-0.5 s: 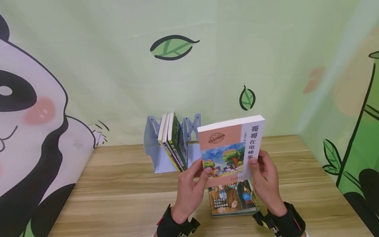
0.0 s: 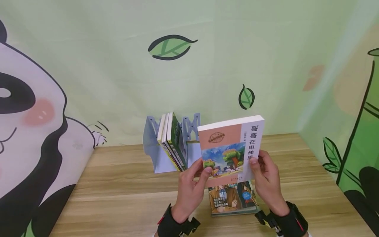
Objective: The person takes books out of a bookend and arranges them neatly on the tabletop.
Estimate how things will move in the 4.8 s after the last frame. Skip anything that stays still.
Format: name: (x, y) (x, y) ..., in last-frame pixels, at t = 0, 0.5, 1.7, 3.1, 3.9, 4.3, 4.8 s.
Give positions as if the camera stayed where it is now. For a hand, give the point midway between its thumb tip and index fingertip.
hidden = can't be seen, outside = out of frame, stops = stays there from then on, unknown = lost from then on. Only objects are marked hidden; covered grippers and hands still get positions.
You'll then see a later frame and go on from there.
pink and white paperback book: (231, 153) (231, 153) (230, 159) (231, 166) (231, 170) stops
left hand: (206, 159) (206, 158) (207, 157) (209, 164) (209, 168) stops
right hand: (244, 153) (244, 152) (243, 152) (239, 158) (238, 161) stops

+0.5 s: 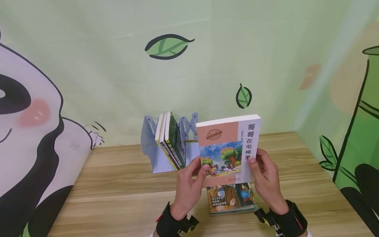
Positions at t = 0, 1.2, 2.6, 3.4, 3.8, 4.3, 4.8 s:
pink and white paperback book: (229, 152) (228, 158) (229, 165) (229, 169) (229, 169) (228, 171) (228, 172)
left hand: (204, 157) (205, 157) (207, 163) (207, 167) (207, 168) (207, 169) (207, 171)
right hand: (242, 151) (240, 151) (237, 157) (236, 160) (236, 161) stops

